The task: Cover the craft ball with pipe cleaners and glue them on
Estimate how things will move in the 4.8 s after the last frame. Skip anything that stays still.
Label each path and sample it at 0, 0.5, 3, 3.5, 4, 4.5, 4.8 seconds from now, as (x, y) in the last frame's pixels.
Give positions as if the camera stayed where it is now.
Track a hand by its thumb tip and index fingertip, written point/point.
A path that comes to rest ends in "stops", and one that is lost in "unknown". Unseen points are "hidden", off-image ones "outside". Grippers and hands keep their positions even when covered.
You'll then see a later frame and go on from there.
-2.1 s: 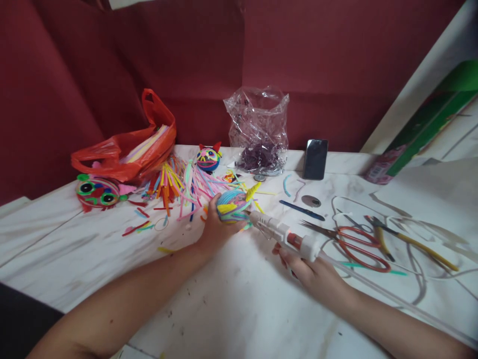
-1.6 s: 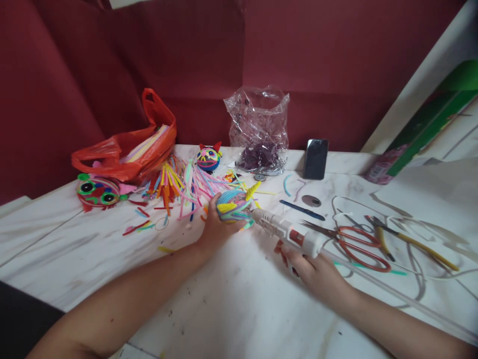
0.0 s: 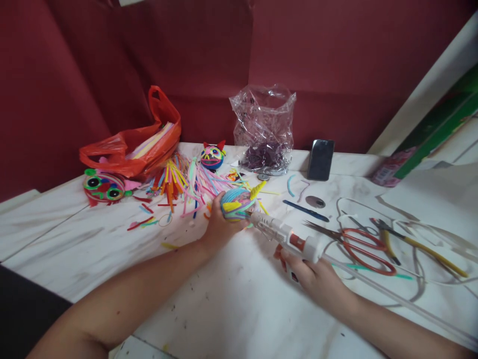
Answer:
pastel pipe-cleaner ball with yellow ears: (238, 205) (238, 205) (242, 209) (247, 214) (252, 222) stops
white hot glue gun: (293, 238) (297, 234) (344, 209) (343, 211) stops
right hand: (283, 248)/(285, 266) (285, 242)/(284, 254) (331, 214)/(341, 218) (314, 208)/(311, 209) (265, 225)/(270, 211) stops

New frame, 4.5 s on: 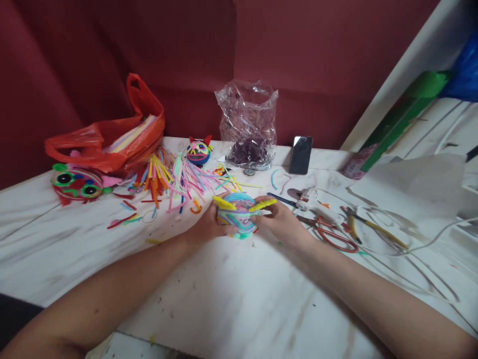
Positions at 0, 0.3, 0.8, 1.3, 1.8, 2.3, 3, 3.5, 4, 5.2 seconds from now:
left hand: (237, 230)/(230, 195) (237, 225)/(231, 195) (238, 219)/(231, 196) (237, 216)/(233, 196) (242, 221)/(232, 197) (226, 209)/(228, 190) (227, 209)/(227, 188) (231, 216)/(229, 190) (236, 218)/(232, 192) (237, 214)/(230, 192)
right hand: (249, 217)/(255, 203) (249, 219)/(254, 204) (248, 220)/(254, 204) (247, 217)/(255, 202) (244, 219)/(254, 201) (267, 203)/(269, 210) (258, 207)/(264, 216) (252, 214)/(257, 208) (248, 215)/(254, 209) unknown

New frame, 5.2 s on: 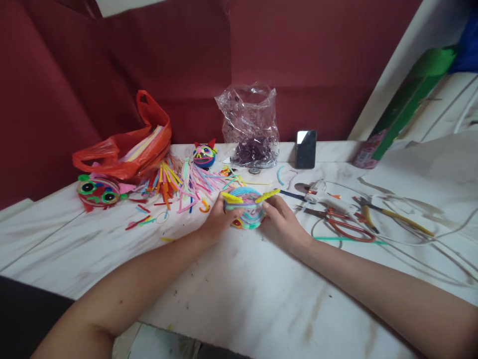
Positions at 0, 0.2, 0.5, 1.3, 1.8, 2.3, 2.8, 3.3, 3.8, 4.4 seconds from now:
pastel pipe-cleaner ball with yellow ears: (244, 208) (241, 204) (236, 202) (245, 211) (244, 214) (243, 215) (244, 215) (244, 212) stops
left hand: (244, 208)/(236, 188) (234, 200)/(232, 185) (222, 192)/(232, 188) (239, 201)/(240, 193) (238, 203)/(242, 191) (244, 212)/(238, 192) (248, 218)/(239, 191) (234, 198)/(239, 190) (236, 202)/(239, 189) (239, 204)/(239, 191)

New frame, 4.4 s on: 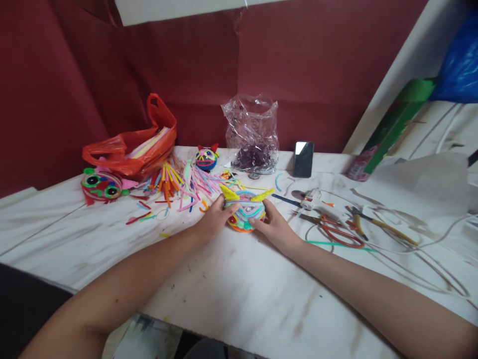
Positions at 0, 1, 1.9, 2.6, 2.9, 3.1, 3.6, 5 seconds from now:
pastel pipe-cleaner ball with yellow ears: (244, 210) (245, 211) (245, 219) (248, 220) (249, 219) (249, 219) (248, 218) (245, 214)
left hand: (239, 204)/(239, 193) (240, 206)/(240, 192) (250, 219)/(237, 200) (251, 223)/(241, 206) (250, 220)/(240, 203) (250, 219)/(239, 201) (250, 219)/(239, 200) (211, 176)/(215, 171)

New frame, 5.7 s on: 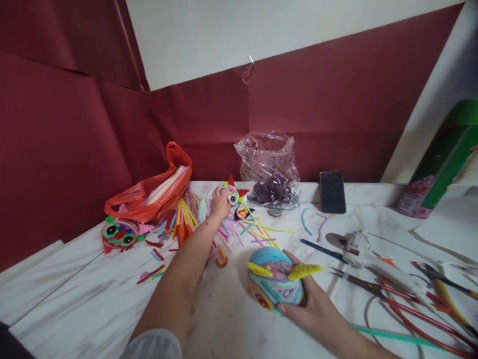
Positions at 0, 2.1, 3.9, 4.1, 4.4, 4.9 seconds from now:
pastel pipe-cleaner ball with yellow ears: (274, 279) (281, 279) (277, 278) (275, 278) (278, 284) (277, 290)
left hand: (229, 203)/(228, 191) (281, 285)/(268, 251) (260, 265)/(262, 258) (258, 264)/(257, 258) (262, 270)/(250, 248) (283, 306)/(262, 252)
right hand: (278, 300)/(282, 251) (284, 294)/(287, 246) (292, 279)/(284, 263) (304, 263)/(305, 264) (309, 259)/(313, 270) (308, 264)/(308, 277)

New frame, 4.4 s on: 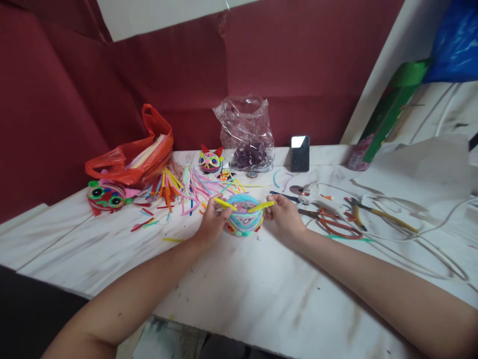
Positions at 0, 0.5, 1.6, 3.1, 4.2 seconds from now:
pastel pipe-cleaner ball with yellow ears: (243, 215) (242, 218) (245, 204) (252, 207) (245, 201)
left hand: (232, 207)/(224, 196) (244, 226)/(233, 196) (233, 205)/(233, 200) (151, 263)/(150, 267) (246, 200)/(237, 190)
right hand: (265, 193)/(269, 203) (264, 197)/(265, 208) (246, 220)/(257, 194) (247, 221)/(257, 203) (252, 210)/(256, 193)

